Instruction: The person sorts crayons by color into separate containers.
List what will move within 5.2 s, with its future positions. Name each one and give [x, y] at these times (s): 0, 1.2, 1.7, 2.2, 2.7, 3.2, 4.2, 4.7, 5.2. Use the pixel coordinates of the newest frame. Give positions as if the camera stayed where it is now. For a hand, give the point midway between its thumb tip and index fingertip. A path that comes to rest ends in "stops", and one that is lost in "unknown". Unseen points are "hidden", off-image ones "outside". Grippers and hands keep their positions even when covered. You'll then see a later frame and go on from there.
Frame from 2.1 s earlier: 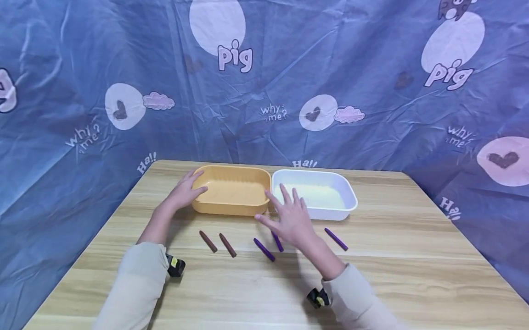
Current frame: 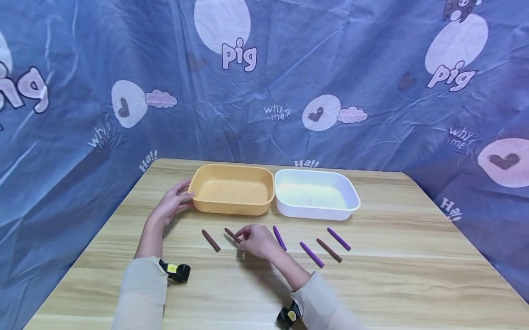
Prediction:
brown crayon: [235, 237] [230, 184] [235, 182] [235, 191] stops
right hand: [242, 244] [241, 188] [244, 183] [247, 193] [247, 196] [244, 190] [221, 227] [218, 239] [215, 246]

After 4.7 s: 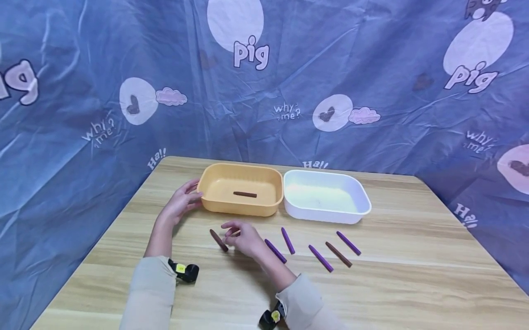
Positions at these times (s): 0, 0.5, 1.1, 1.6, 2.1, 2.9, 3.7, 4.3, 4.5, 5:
brown crayon: [218, 240] [218, 240] [218, 240] [219, 235] [227, 220] [238, 185] [244, 185] [247, 191] stops
right hand: [225, 237] [222, 244] [223, 246] [227, 242] [236, 226] [248, 190] [255, 187] [257, 190] [258, 190] [261, 181]

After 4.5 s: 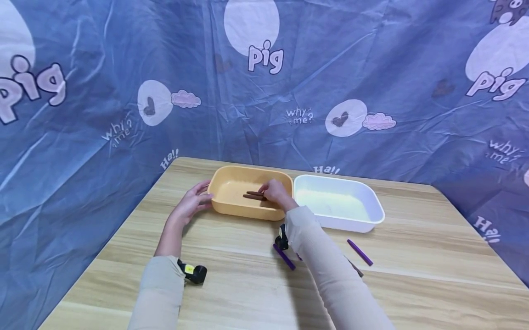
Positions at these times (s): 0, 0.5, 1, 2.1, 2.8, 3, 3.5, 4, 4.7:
brown crayon: [356, 269] [356, 269] [356, 269] [356, 269] [346, 258] [347, 258] [346, 259] [343, 255] [334, 236]
right hand: [268, 193] [271, 185] [287, 183] [348, 244] [354, 262] [355, 263] [355, 267] [355, 264] [346, 244]

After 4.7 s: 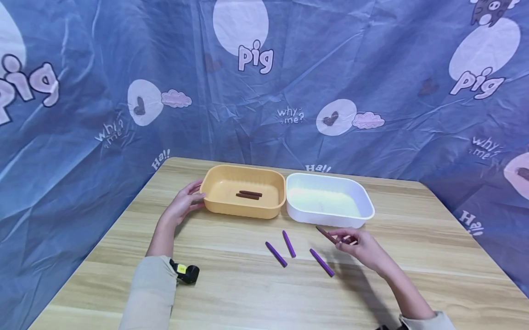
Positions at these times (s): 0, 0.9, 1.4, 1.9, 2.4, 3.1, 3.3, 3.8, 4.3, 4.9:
brown crayon: [328, 236] [298, 209] [278, 193] [259, 187] [250, 183] [254, 189] stops
right hand: [340, 242] [309, 214] [288, 197] [269, 189] [259, 185] [264, 190] [264, 190] [267, 187] [291, 174] [365, 189]

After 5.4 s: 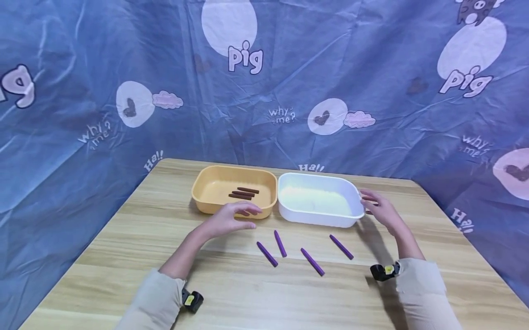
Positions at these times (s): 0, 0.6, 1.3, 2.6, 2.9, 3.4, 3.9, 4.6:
purple crayon: [267, 254] [267, 254] [267, 254] [277, 237] [284, 231] [295, 224] [306, 204] [317, 189]
left hand: [264, 221] [268, 240] [267, 252] [275, 237] [282, 233] [293, 224] [304, 204] [316, 189]

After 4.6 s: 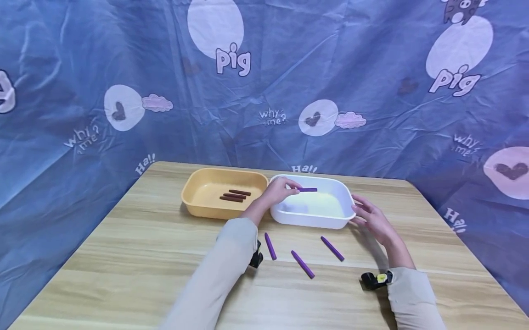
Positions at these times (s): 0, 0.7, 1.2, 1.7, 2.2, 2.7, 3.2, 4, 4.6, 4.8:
purple crayon: [306, 190] [310, 199] [307, 202] stops
left hand: [306, 191] [312, 199] [307, 203] [311, 196] [315, 201] [305, 220] [293, 231] [274, 242] stops

